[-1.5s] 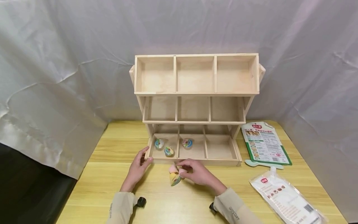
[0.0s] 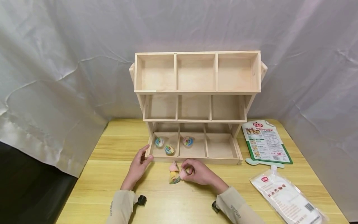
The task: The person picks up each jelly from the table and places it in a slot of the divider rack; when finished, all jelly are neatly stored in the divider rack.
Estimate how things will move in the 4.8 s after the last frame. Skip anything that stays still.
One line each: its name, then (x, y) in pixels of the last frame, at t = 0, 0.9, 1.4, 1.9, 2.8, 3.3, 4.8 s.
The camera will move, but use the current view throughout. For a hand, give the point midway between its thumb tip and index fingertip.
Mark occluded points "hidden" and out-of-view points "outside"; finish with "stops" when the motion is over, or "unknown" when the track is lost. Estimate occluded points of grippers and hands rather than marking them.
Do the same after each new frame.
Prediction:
pink jelly cup: (184, 174) (188, 163) (195, 155) (198, 149) stops
right hand: (183, 173) (188, 164) (194, 155) (197, 148) (198, 145) (199, 147) (196, 150)

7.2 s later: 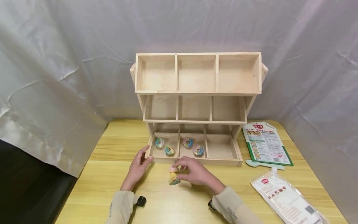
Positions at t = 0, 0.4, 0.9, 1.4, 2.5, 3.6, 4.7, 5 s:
yellow jelly cup: (174, 179) (173, 179) (173, 182) (174, 179) (182, 162) (191, 153) (202, 146) (207, 143)
right hand: (175, 172) (171, 179) (172, 183) (172, 178) (181, 162) (188, 155) (199, 146) (204, 143)

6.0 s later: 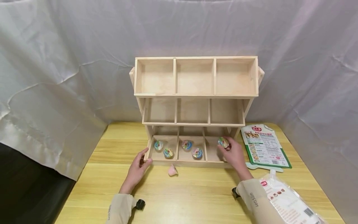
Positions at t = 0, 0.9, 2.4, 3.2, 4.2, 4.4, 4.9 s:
right hand: (221, 141) (221, 144) (219, 145) (218, 143) (175, 168) (173, 169) (172, 173)

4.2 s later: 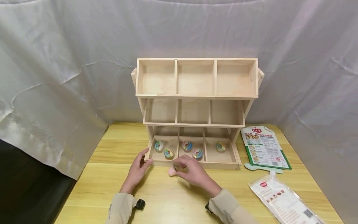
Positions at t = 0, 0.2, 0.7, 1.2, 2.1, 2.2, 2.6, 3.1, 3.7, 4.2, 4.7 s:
pink jelly cup: (173, 172) (172, 172) (172, 172) (172, 173) (172, 177) (172, 177) (173, 177) (172, 177) (175, 171) (180, 166) (186, 162)
right hand: (176, 168) (173, 169) (173, 173) (173, 174) (174, 177) (174, 177) (174, 178) (173, 178) (175, 172) (181, 167) (188, 162)

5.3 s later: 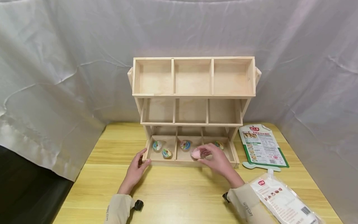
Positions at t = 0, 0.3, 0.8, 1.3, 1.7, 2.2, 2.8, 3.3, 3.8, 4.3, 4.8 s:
pink jelly cup: (196, 154) (203, 152) (209, 151) (212, 151) stops
right hand: (199, 155) (205, 153) (211, 151) (213, 151) (212, 152) stops

